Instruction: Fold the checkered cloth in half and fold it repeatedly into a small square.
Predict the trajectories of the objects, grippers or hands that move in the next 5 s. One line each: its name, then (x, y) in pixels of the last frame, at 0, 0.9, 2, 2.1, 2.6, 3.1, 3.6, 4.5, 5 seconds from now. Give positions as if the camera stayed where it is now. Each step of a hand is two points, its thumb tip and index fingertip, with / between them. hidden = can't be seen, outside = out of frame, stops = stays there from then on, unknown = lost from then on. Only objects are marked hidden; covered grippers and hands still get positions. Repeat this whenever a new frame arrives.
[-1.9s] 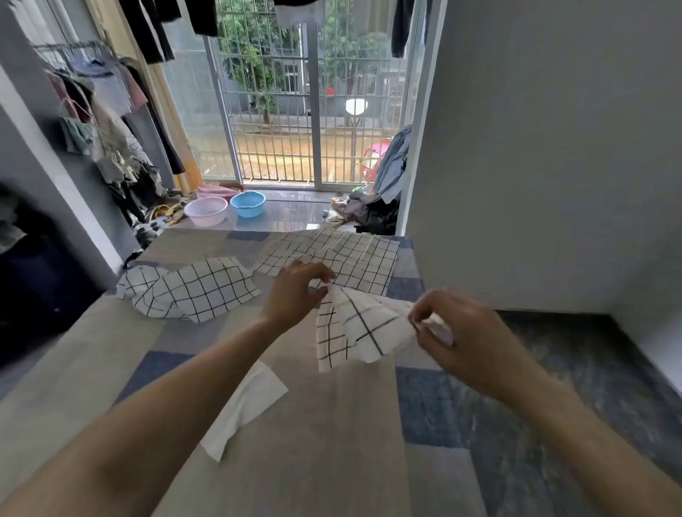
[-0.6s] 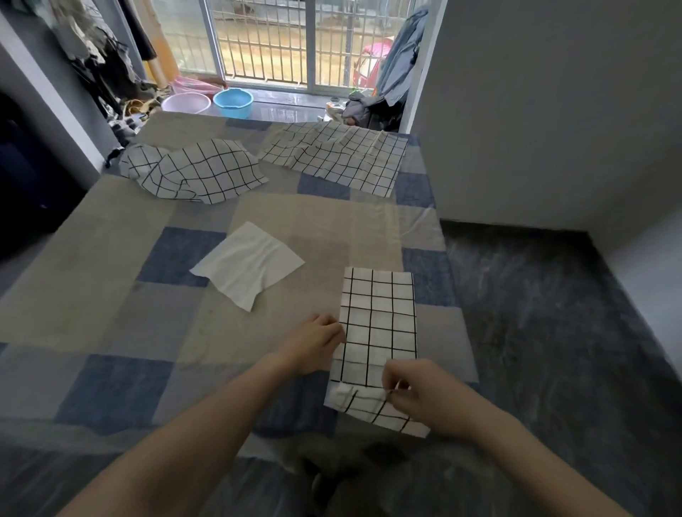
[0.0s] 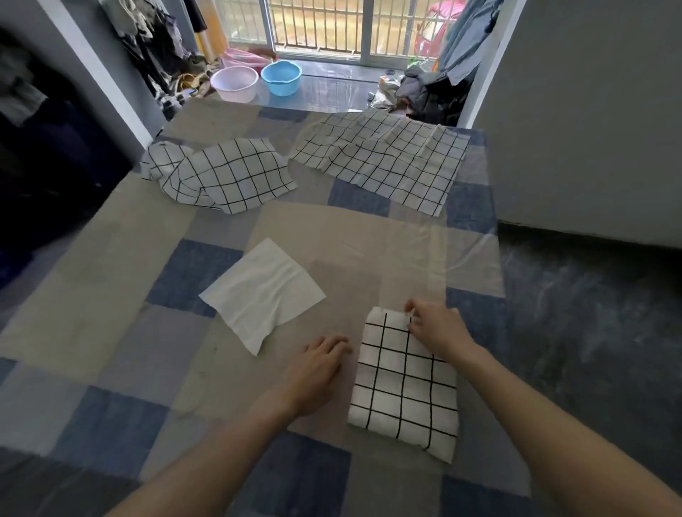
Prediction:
left hand: (341, 361)/(351, 343) (397, 425)/(408, 388) (401, 430)/(416, 387) (402, 431)/(417, 387) (404, 431)/(417, 387) (402, 439)/(417, 387) (400, 435)/(413, 383) (402, 340)/(413, 315) (402, 342)/(412, 316)
right hand: (411, 317)/(407, 313) (450, 368)/(453, 355) (436, 449)/(461, 421) (439, 447)/(464, 418) (442, 449)/(461, 436) (459, 410)/(469, 394) (398, 381)/(414, 349) (424, 388)/(442, 359) (408, 341)/(416, 314)

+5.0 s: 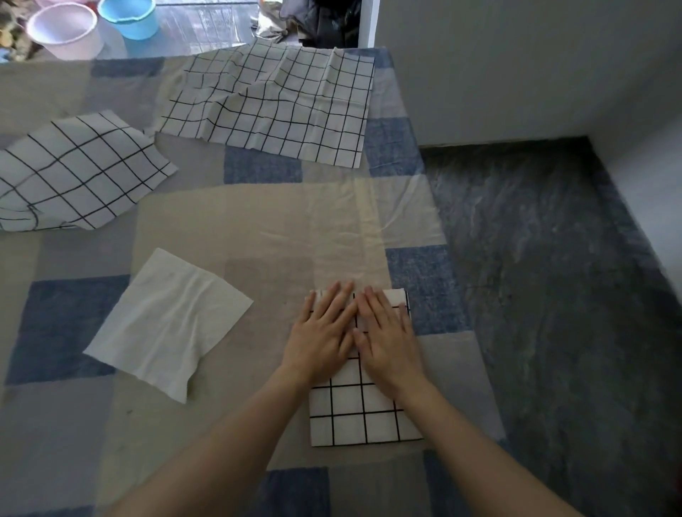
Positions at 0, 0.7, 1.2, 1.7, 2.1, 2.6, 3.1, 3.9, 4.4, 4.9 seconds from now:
white cloth with black grid: (362, 368) (366, 366) (366, 368) (352, 279) (339, 317) (330, 432) (333, 422) (331, 388) (334, 383) (334, 383)
left hand: (352, 328)/(356, 294) (351, 326)/(358, 293) (357, 321)/(359, 262) (323, 226)/(323, 225) (284, 345)/(295, 340) (279, 484)/(297, 462) (289, 459)/(298, 445) (284, 402)/(278, 392) (324, 410)/(331, 370) (318, 407)/(313, 357)
right hand: (358, 327)/(360, 292) (379, 305)/(392, 290) (378, 313)/(373, 293) (391, 238)/(399, 243) (389, 354)/(386, 346) (381, 514)/(375, 511) (369, 499)/(373, 440) (372, 403)/(398, 352) (324, 387)/(328, 348) (365, 383)/(381, 346)

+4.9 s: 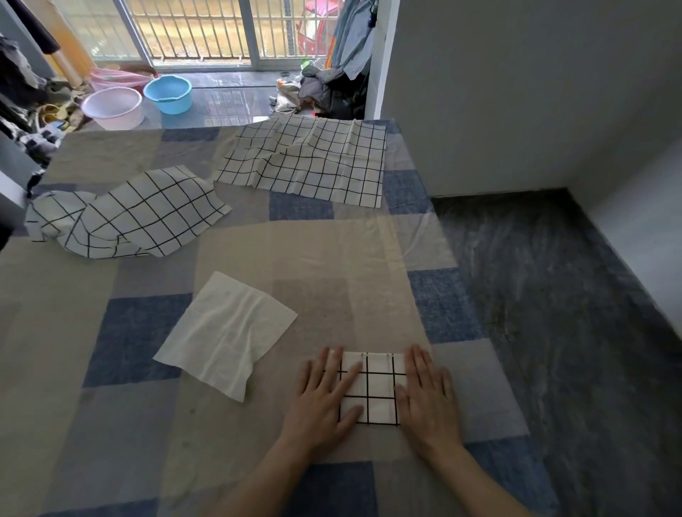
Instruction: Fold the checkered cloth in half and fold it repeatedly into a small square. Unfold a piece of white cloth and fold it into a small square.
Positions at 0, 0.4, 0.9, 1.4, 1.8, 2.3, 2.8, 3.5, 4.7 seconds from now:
white cloth with black grid: (372, 388) (372, 388) (372, 388) (367, 404) (351, 383) (394, 428) (432, 403) (429, 388) (406, 388)
plain white cloth: (226, 334) (226, 334) (226, 334) (226, 334) (226, 334) (226, 334) (226, 334) (226, 334) (212, 325)
left hand: (360, 403)/(354, 360) (363, 411)/(356, 358) (371, 390)/(358, 354) (344, 404)/(345, 389) (329, 393)/(330, 378) (378, 416)/(380, 418) (406, 407)/(401, 392) (406, 404)/(409, 384) (180, 423)/(178, 375)
right hand: (400, 385)/(411, 353) (362, 405)/(360, 363) (423, 396)/(428, 364) (395, 410)/(405, 396) (390, 402)/(388, 397) (418, 411)/(409, 396) (448, 399)/(450, 376) (438, 385)/(432, 363) (204, 373)/(211, 364)

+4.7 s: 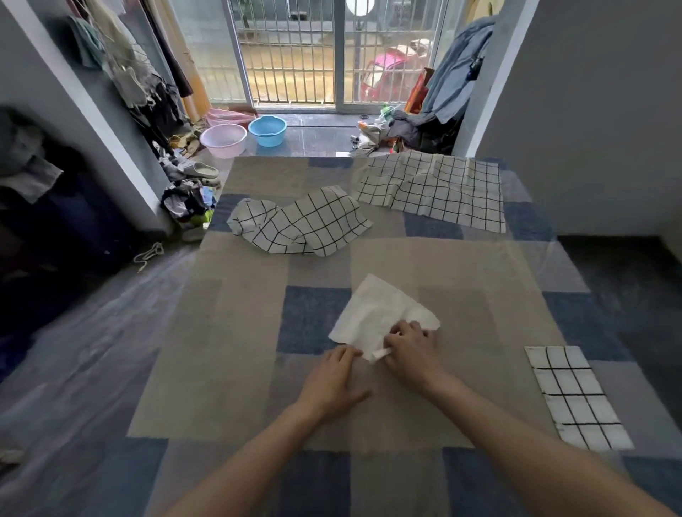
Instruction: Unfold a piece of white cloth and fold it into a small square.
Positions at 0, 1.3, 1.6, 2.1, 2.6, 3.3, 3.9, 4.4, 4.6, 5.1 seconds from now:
plain white cloth: (382, 314) (383, 411) (384, 382) (375, 363) (375, 363) (375, 363) (374, 360) (373, 358) (371, 352) (371, 343)
left hand: (369, 389)/(360, 351) (329, 393)/(327, 399) (334, 339)/(338, 343) (366, 337)/(370, 324) (342, 369)/(334, 338) (344, 411)/(345, 407) (357, 399)/(357, 384) (374, 407)/(361, 381) (370, 400)/(363, 373) (336, 359)/(334, 362)
right hand: (385, 351)/(385, 346) (432, 400)/(438, 407) (423, 345)/(421, 355) (391, 332)/(394, 311) (413, 357)/(423, 332) (409, 421)/(414, 391) (405, 396)/(415, 390) (396, 385)/(403, 385) (400, 363)/(405, 368) (405, 363)/(407, 356)

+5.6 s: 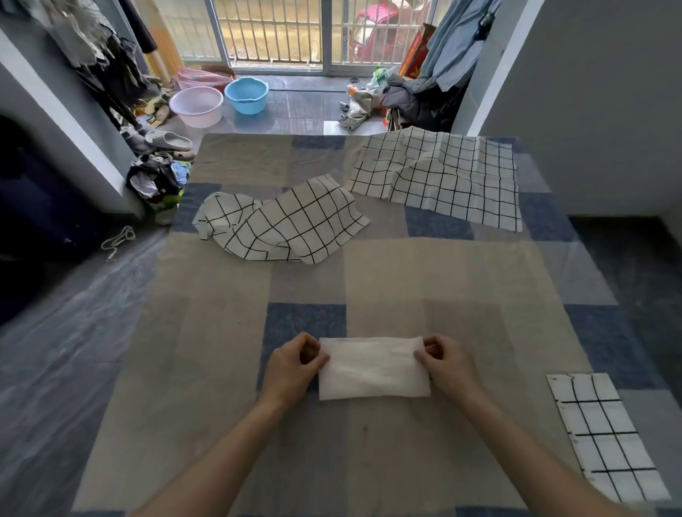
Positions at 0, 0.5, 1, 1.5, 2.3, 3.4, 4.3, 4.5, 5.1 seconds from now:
plain white cloth: (374, 368) (374, 363) (372, 363) (372, 363) (375, 364) (375, 432) (351, 435) (339, 417) (332, 418)
left hand: (326, 356)/(318, 356) (326, 338)/(316, 330) (355, 378)/(356, 346) (336, 379)/(335, 343) (339, 352)/(342, 326) (326, 464)/(339, 455) (352, 498)/(346, 448) (320, 488)/(315, 445) (291, 478)/(288, 433)
right hand: (416, 351)/(417, 351) (414, 347)/(421, 335) (376, 375)/(379, 344) (418, 372)/(423, 347) (407, 354)/(415, 349) (426, 474)/(415, 467) (368, 444)/(371, 451) (325, 458)/(332, 450) (299, 466)/(301, 430)

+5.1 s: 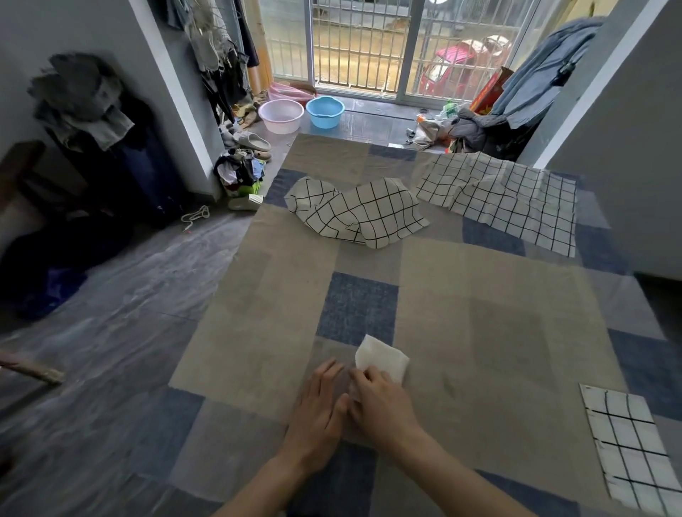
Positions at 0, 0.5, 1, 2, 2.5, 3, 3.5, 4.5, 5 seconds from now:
plain white cloth: (379, 365) (378, 374) (380, 374) (471, 385) (566, 449) (544, 426) (537, 451) hidden hidden
left hand: (345, 394)/(344, 365) (367, 387)/(369, 373) (361, 372)/(366, 354) (365, 434)/(366, 415) (374, 410)/(372, 402) (391, 464)/(376, 436) (365, 492)/(354, 467) outside outside
right hand: (347, 394)/(351, 371) (401, 373)/(399, 356) (396, 356)/(404, 359) (506, 387)/(505, 394) (593, 423)/(599, 427) (560, 398)/(553, 402) (527, 414)/(522, 402) outside outside

